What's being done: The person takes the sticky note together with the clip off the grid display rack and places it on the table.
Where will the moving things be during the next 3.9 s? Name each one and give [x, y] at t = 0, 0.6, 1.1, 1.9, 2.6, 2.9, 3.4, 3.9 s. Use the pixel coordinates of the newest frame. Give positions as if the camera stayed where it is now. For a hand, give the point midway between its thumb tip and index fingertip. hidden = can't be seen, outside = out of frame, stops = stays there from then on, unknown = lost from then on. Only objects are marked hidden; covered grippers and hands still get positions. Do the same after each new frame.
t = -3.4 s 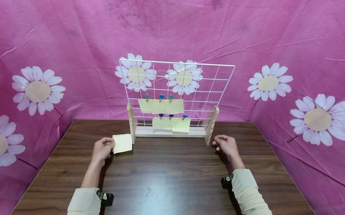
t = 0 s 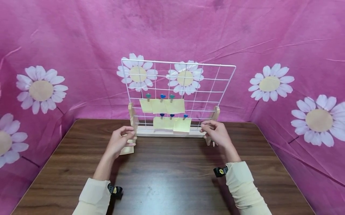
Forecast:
left hand: [136, 132] [145, 126] [152, 120] [161, 114] [168, 110] [168, 109] [169, 108] [171, 108]
right hand: [206, 126] [196, 117] [192, 112] [183, 103] [175, 98] [173, 95] stops

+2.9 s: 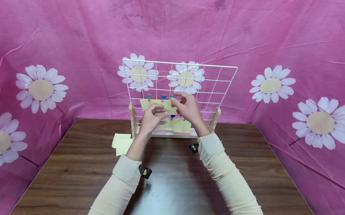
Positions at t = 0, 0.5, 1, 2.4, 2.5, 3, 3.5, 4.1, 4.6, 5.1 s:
right hand: [174, 96] [175, 95] [175, 95] [175, 94] [176, 94] [176, 94] [178, 93] [181, 91] [188, 93] [193, 97]

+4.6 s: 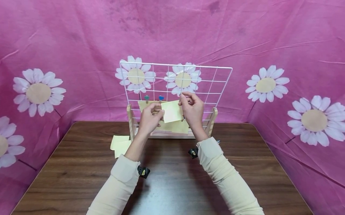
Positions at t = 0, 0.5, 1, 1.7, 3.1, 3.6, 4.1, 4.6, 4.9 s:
yellow sticky note: [172, 112] [169, 113] [164, 115] [158, 120] [143, 132] [139, 135] [135, 137] [133, 141] [133, 143]
left hand: [167, 108] [163, 110] [158, 113] [151, 119] [137, 131] [132, 134] [128, 137] [127, 141] [126, 143]
right hand: [185, 94] [190, 98] [195, 104] [201, 108] [212, 123] [214, 126] [217, 128] [220, 131] [221, 132]

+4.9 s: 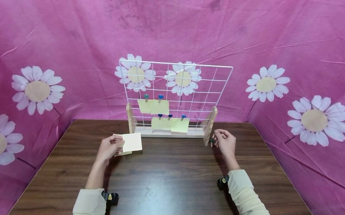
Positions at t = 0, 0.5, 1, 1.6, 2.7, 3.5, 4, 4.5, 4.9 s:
yellow sticky note: [132, 142] [131, 146] [132, 148] [131, 150] [135, 152] stops
green heart clip: [213, 136] [214, 139] [213, 141] stops
left hand: [125, 141] [125, 146] [126, 148] [126, 150] [126, 149] [131, 143] [140, 136] [143, 126] [147, 122]
right hand: [220, 132] [220, 134] [220, 137] [220, 139] [219, 137] [211, 132] [200, 124] [189, 117] [182, 114]

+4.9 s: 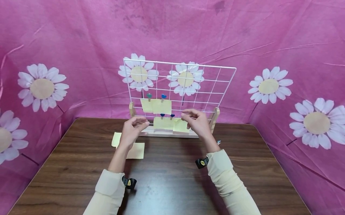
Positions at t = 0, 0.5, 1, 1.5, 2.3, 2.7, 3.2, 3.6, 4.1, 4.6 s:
left hand: [149, 121] [153, 116] [154, 114] [155, 111] [156, 110] [156, 109] [156, 105] stops
right hand: [185, 114] [182, 110] [178, 107] [173, 102] [166, 96] stops

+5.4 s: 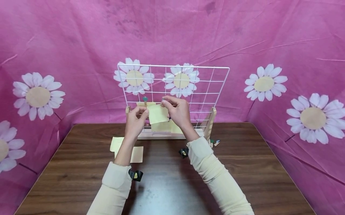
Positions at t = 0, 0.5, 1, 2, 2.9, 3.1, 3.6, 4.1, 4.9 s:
yellow sticky note: [158, 114] [157, 117] [152, 123] [143, 135] [136, 145] [136, 147] [135, 151] [134, 154] [134, 154]
blue heart clip: [163, 104] [170, 107] [179, 116] [197, 127] [209, 136] [212, 138] [214, 142] stops
left hand: [151, 111] [149, 115] [144, 121] [136, 133] [129, 143] [129, 145] [128, 150] [127, 152] [126, 153]
right hand: [165, 99] [173, 103] [182, 110] [201, 124] [214, 134] [217, 135] [220, 140] stops

